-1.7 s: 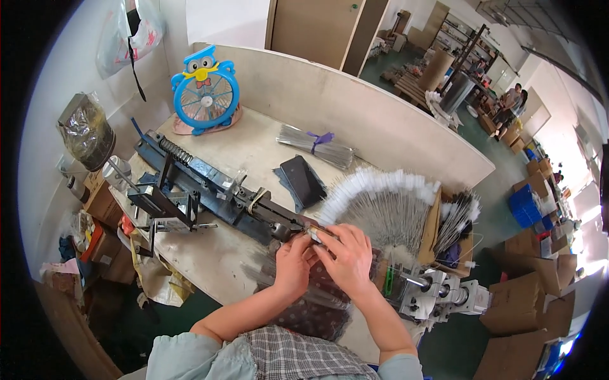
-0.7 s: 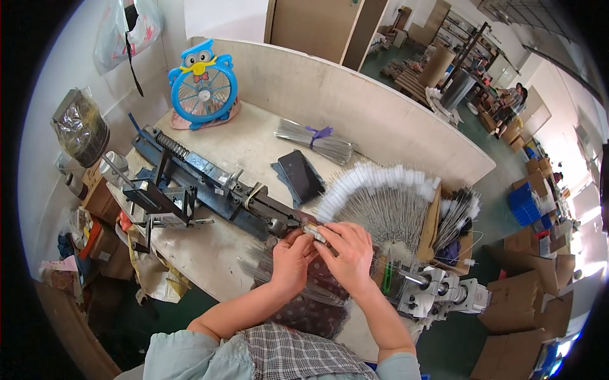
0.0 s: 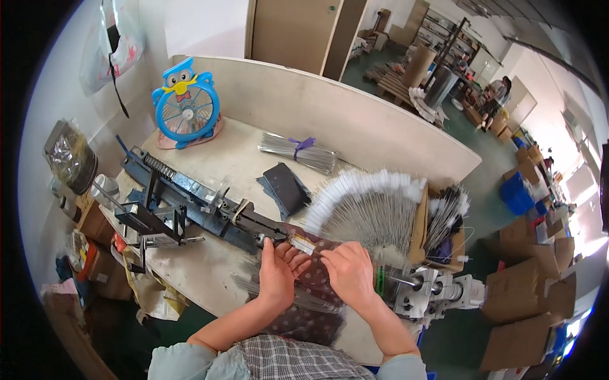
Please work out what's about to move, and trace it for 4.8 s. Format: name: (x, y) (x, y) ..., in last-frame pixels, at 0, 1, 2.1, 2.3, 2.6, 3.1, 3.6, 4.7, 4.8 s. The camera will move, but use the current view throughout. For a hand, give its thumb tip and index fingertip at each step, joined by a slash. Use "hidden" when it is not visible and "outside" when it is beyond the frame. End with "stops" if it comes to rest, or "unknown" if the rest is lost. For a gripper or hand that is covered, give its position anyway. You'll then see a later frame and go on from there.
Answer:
small yellow bristle clamp: (304, 242) (291, 251) (291, 251) (291, 251) (291, 251) (291, 251) (291, 251) (295, 258) (304, 264)
thin wire brush with white bristles: (303, 246) (312, 246) (312, 246) (310, 257) hidden hidden hidden hidden hidden
folded metal wire brush stem: hidden hidden (400, 250) (367, 218) (376, 263) (368, 261) (357, 257) stops
left hand: (268, 240)/(295, 241) (128, 251)/(137, 254) (334, 291)/(338, 290) (373, 274)/(375, 267) (361, 253)/(362, 247) (252, 259)/(270, 269) (284, 264)/(271, 271) (184, 240)/(190, 243) (188, 242)/(192, 244)
right hand: (326, 261)/(327, 253) (333, 307)/(333, 302) (423, 272)/(424, 263) (396, 259)/(397, 250) (382, 263)/(385, 259) (293, 242)/(296, 238) (293, 240)/(294, 237) (302, 263)/(306, 258) (313, 268)/(311, 261)

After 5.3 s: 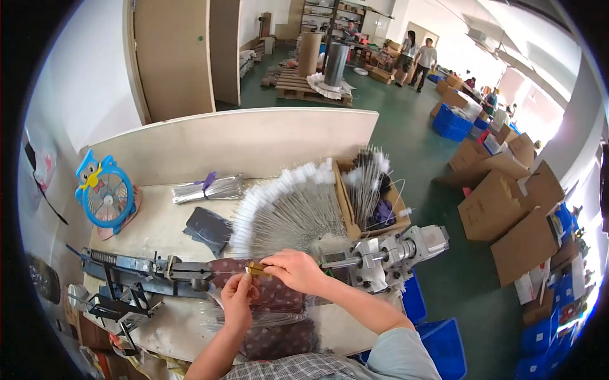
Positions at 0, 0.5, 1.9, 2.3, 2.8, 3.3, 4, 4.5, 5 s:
small yellow bristle clamp: (257, 270) (258, 279) (234, 273) (236, 273) (232, 270) stops
tuft of white bristles: (248, 270) (236, 272) (221, 272) stops
left hand: (246, 277)/(252, 278) (237, 277)/(242, 280) (209, 278)/(228, 276) (217, 279)/(228, 272) (225, 276)/(228, 273) (229, 277)/(230, 274) (225, 277)/(229, 273) (224, 278)/(227, 277) (231, 276)/(230, 277)
right hand: (266, 270)/(262, 262) (267, 277)/(263, 268) (231, 282)/(229, 265) (234, 279)/(229, 263) (239, 278)/(231, 268) (246, 279)/(237, 269) (242, 280)/(234, 268) (240, 279)/(235, 267) (245, 279)/(240, 268)

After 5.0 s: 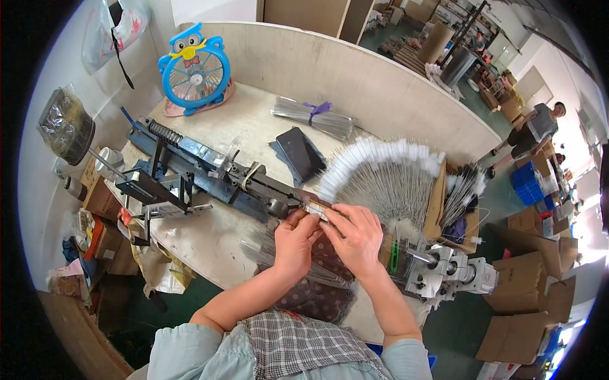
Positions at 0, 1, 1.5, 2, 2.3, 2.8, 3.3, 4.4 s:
small yellow bristle clamp: (317, 207) (317, 205) (308, 211) (319, 225) (319, 225) (319, 225) (319, 225) hidden
white lever handle: hidden hidden hidden (300, 240) (300, 240) (300, 240) (257, 213) hidden
tuft of white bristles: (316, 210) (317, 208) (324, 214) (340, 220) (340, 220) (340, 220) (340, 220) hidden
left hand: (315, 214)/(313, 215) (309, 213)/(314, 210) (272, 203)/(299, 206) (230, 226)/(232, 212) (178, 217)/(183, 211) (213, 226)/(224, 222) (259, 216)/(268, 227) (379, 224)/(382, 222)
right hand: (328, 225)/(332, 212) (326, 226)/(331, 208) (335, 231)/(336, 221) (333, 272)/(334, 264) (334, 272)/(336, 268) (340, 273)/(341, 270) (341, 280)/(339, 273) (319, 262)/(319, 260)

